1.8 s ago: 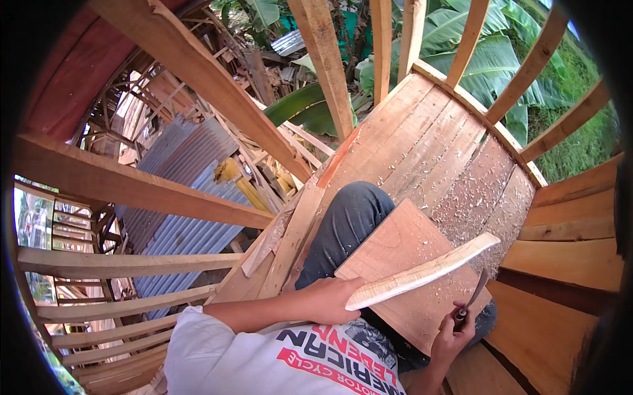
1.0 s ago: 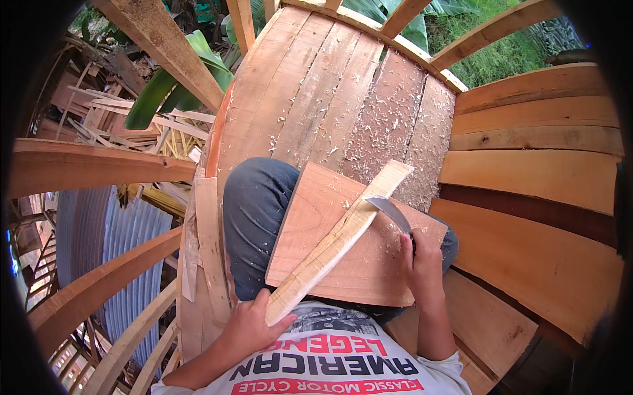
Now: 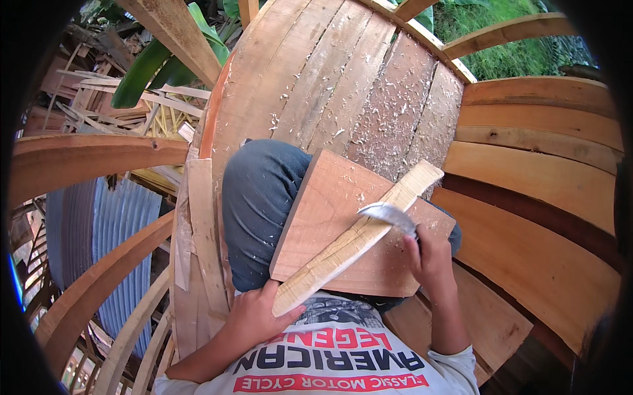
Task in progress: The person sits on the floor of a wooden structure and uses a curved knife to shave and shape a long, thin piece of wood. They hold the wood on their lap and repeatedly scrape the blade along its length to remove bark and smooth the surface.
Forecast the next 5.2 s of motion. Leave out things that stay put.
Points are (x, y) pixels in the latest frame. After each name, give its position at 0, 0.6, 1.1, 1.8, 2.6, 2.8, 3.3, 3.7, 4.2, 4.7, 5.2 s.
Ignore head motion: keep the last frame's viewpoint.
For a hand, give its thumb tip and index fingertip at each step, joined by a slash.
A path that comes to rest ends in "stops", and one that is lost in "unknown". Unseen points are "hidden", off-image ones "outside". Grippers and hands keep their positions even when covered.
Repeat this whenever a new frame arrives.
curved knife: (399, 219) (429, 213) (425, 208) (393, 242) (402, 235) (386, 251) (415, 226) (399, 239) (410, 226) (436, 212) (438, 210)
right hand: (421, 222)/(428, 231) (421, 234)/(426, 239) (418, 230)/(426, 235) (399, 247)/(410, 252) (416, 240)/(421, 246) (411, 247)/(416, 248) (403, 273)/(403, 255) (418, 253)/(414, 240) stops

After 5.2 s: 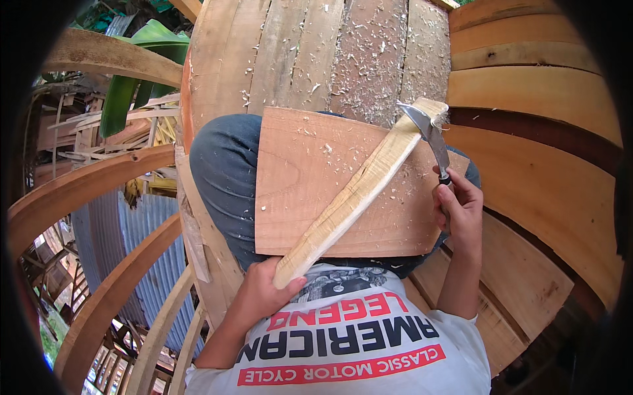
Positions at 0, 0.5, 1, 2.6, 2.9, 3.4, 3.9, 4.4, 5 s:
long pale wooden stick: (363, 189) (361, 186) (360, 185) (359, 182) (356, 181) (353, 179) (350, 179) (341, 176) (342, 187)
curved knife: (437, 147) (434, 145) (398, 188) (438, 145) (440, 165) (439, 144) (454, 149) (466, 164) (415, 170)
left hand: (304, 280)/(293, 269) (304, 279)/(292, 268) (300, 278)/(289, 273) (301, 278)/(289, 274) (300, 280)/(288, 276) (298, 281)/(286, 275) (297, 280)/(289, 276) (292, 279)/(285, 274) (298, 281)/(276, 266)
right hand: (424, 203)/(419, 183) (423, 207)/(419, 187) (434, 194)/(430, 174) (441, 184)/(426, 193) (445, 210)/(437, 223) (445, 179)/(429, 186) (457, 182)/(441, 189) (444, 198)/(440, 194) (419, 200)/(420, 202)

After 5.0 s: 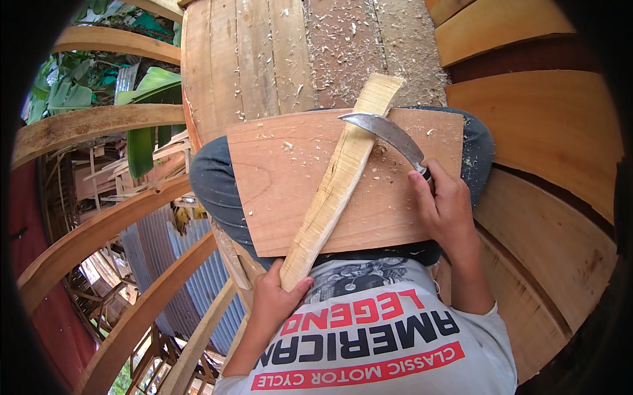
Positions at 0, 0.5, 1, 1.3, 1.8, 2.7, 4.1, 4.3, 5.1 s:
long pale wooden stick: (343, 178) (352, 183) (359, 183) (363, 189) (359, 194) (356, 198) (348, 195) stops
curved knife: (402, 142) (407, 138) (431, 116) (475, 86) (411, 140) (457, 86) (396, 137) (389, 141) (417, 96)
left hand: (311, 278)/(292, 266) (317, 282)/(297, 270) (320, 280)/(298, 267) (319, 285)/(296, 276) (316, 289)/(291, 284) (315, 293)/(290, 286) (317, 294)/(294, 285) (317, 295)/(293, 285) (321, 292)/(295, 284)
right hand: (412, 174)/(418, 176) (420, 156)/(439, 166) (437, 133)/(457, 145) (472, 112)/(485, 137) (416, 159)/(440, 168) (455, 110)/(473, 131) (400, 155)/(432, 165) (394, 160)/(430, 169) (422, 111)/(461, 125)

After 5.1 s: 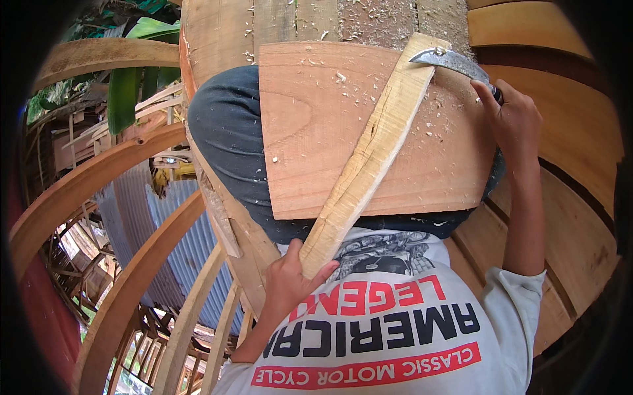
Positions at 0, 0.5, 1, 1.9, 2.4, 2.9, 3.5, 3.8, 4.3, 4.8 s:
long pale wooden stick: (376, 150) (365, 151) (352, 153) (354, 147) (365, 147) (370, 145) (375, 142) (379, 149) (385, 149) (383, 125)
curved knife: (464, 67) (444, 77) (381, 130) (447, 95) (448, 90) (452, 85) (446, 88) (424, 109) (457, 88) (501, 90)
left hand: (337, 264)/(305, 254) (326, 264)/(310, 251) (304, 261)/(305, 259) (310, 246)/(310, 254) (315, 252)/(313, 257) (314, 248)/(316, 253) (317, 241)/(320, 251) (317, 242)/(319, 252) (316, 251)/(316, 256) (313, 252)/(308, 261)
right hand: (471, 82)/(499, 106) (453, 99)/(475, 124) (398, 152)/(420, 156) (458, 114)/(469, 134) (456, 108)/(474, 129) (456, 102)/(477, 125) (454, 104)/(478, 127) (438, 122)/(469, 137) (467, 99)/(489, 127) (495, 121)/(497, 132)

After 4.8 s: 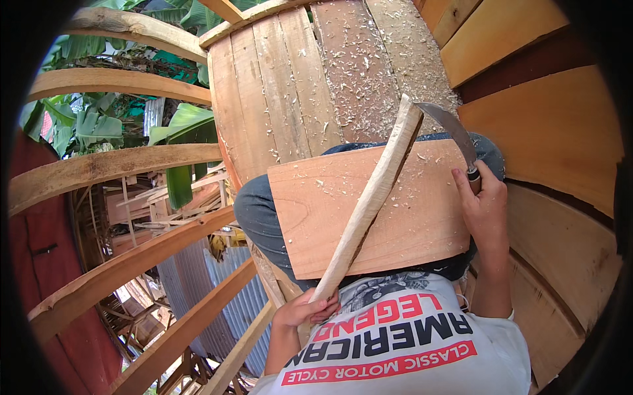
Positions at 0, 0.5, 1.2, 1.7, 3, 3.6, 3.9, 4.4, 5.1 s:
long pale wooden stick: (373, 198) (419, 163) (386, 143) (379, 141) (376, 143) (393, 145) (397, 139) stops
curved knife: (460, 136) (409, 213) (386, 223) (394, 209) (371, 216) (416, 171) (391, 205) (425, 158) (407, 182)
left hand: (325, 299)/(326, 307) (370, 270)/(354, 263) (363, 274)/(355, 246) (361, 273)/(347, 261) (367, 268)/(361, 258) (366, 271)/(363, 259) (363, 268)/(355, 259) (359, 266)/(352, 246) (358, 265)/(348, 250)
right hand: (458, 169)/(467, 176) (419, 218)/(432, 223) (410, 208)/(420, 216) (421, 177)/(433, 191) (376, 230)/(407, 222) (418, 195)/(441, 191) (400, 220)/(421, 211) (420, 192)/(432, 191) (413, 194)/(431, 190)

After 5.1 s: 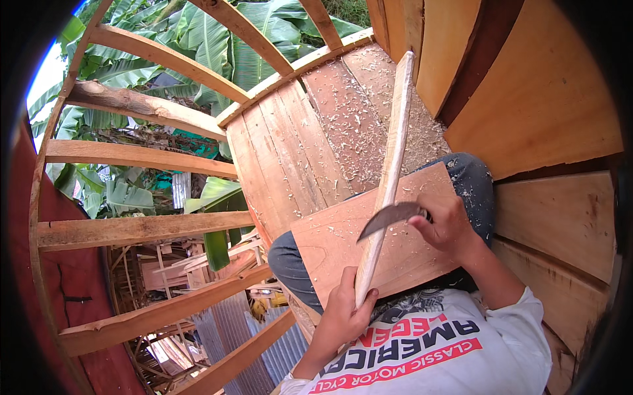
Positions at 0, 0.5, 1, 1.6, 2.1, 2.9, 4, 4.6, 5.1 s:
long pale wooden stick: (389, 181) (387, 171) (386, 174) (379, 176) (395, 178) (397, 195) (383, 206) (383, 218) (389, 220)
curved knife: (399, 212) (387, 254) (389, 259) (398, 206) (441, 147) (453, 149) (389, 213) (400, 161) (399, 202)
left hand: (374, 289)/(364, 278) (372, 289)/(360, 272) (378, 292)/(363, 270) (381, 290)/(366, 268) (386, 298)/(376, 273) (389, 308)/(387, 286) (381, 306)/(390, 283) (381, 307)/(386, 281) (385, 313)/(390, 284)
right hand: (403, 220)/(422, 214) (398, 245)/(419, 233) (395, 257)/(418, 238) (403, 218)/(427, 212) (418, 199)/(430, 201) (431, 188)/(445, 190) (422, 208)/(413, 199) (418, 192)/(412, 180) (420, 214)/(414, 204)

